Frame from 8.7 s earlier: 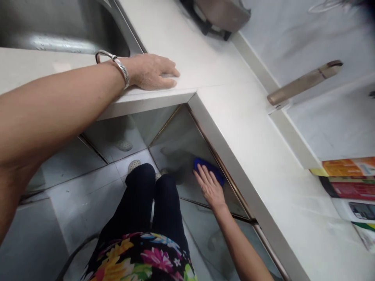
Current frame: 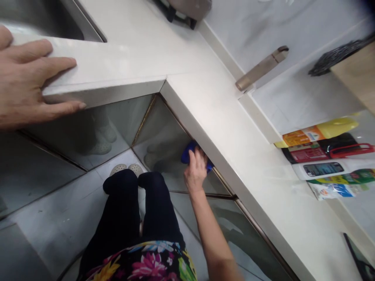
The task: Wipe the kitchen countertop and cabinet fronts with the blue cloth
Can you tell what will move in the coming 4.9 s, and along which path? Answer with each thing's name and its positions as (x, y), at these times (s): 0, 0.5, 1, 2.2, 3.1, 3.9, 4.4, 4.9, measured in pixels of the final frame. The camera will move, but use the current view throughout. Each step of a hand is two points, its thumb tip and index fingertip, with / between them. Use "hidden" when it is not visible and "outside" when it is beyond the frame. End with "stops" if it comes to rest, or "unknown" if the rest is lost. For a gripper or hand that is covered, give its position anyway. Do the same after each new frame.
blue cloth: (196, 155) (173, 124) (212, 178) (159, 113) (228, 140) (199, 113) (163, 61) (223, 91)
right hand: (194, 165)/(189, 149) (171, 136)/(167, 121) (206, 187)/(205, 171) (159, 128)/(153, 119) (236, 144)/(232, 128) (189, 113)/(188, 97) (151, 54)/(153, 44) (216, 84)/(220, 80)

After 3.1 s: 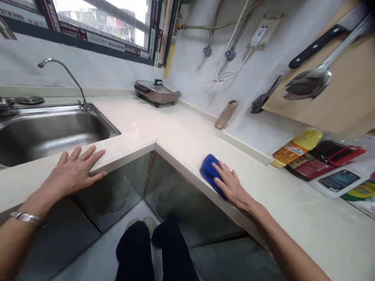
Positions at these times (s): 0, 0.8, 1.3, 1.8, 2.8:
blue cloth: (213, 174) (185, 158) (156, 132) (206, 136) (234, 185)
left hand: (104, 171)/(103, 152) (124, 149)/(123, 140) (123, 148)/(123, 140) (118, 151)/(120, 140) (116, 142)/(115, 137)
right hand: (219, 176)/(213, 164) (178, 160)/(175, 149) (148, 132)/(150, 125) (198, 133)/(201, 129) (225, 182)/(223, 170)

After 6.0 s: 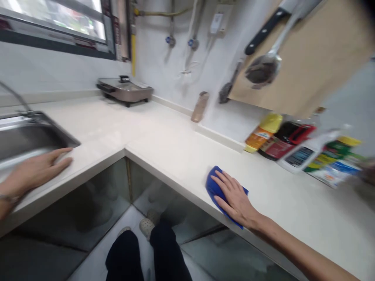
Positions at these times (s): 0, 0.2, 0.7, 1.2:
blue cloth: (224, 193) (204, 188) (154, 159) (127, 149)
left hand: (73, 156)/(69, 150) (67, 161)/(65, 154) outside outside
right hand: (215, 197)/(209, 177) (196, 191)/(189, 174) (144, 162)/(143, 151) (110, 151)/(116, 143)

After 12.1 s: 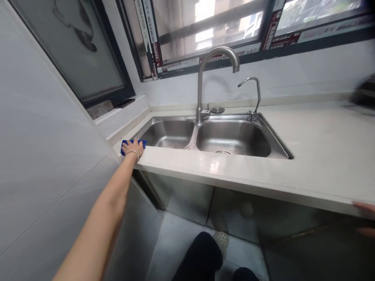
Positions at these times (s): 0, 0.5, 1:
blue cloth: (134, 146) (171, 155) (256, 169)
left hand: (144, 143)/(137, 142) (175, 159)/(175, 150) (265, 179)/(265, 165)

